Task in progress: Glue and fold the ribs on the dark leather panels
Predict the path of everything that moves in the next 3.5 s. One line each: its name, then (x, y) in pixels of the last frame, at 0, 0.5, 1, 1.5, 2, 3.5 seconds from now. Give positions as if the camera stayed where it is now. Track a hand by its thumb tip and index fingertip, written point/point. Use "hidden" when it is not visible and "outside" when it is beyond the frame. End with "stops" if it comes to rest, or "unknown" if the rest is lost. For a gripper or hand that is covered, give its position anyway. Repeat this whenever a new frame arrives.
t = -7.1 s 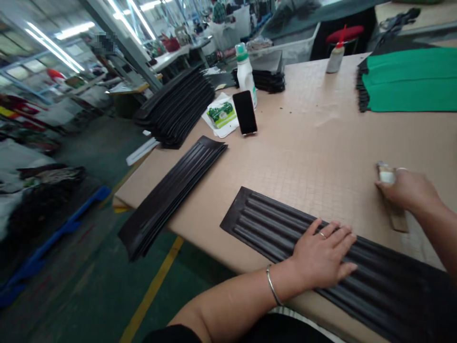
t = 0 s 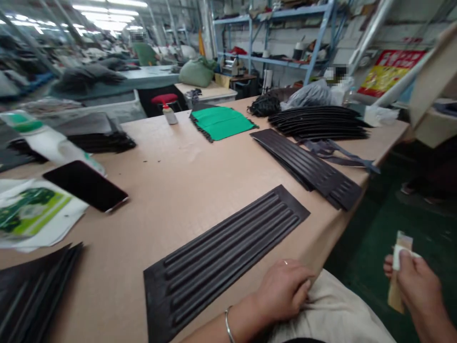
wooden creasing tool with white wrap: (400, 271) (241, 229) (210, 243) (293, 189) (258, 209) hidden
dark ribbed leather panel: (225, 252) (248, 238) stops
left hand: (311, 287)/(318, 281) (179, 272)/(184, 255) (176, 279)/(165, 260) (176, 279)/(168, 259) (180, 275)/(161, 260) (167, 273)/(162, 260)
right hand: (393, 246)/(374, 246) (235, 234)/(241, 235) (194, 255)/(193, 256) (283, 197)/(283, 199) (247, 216)/(256, 214) unknown

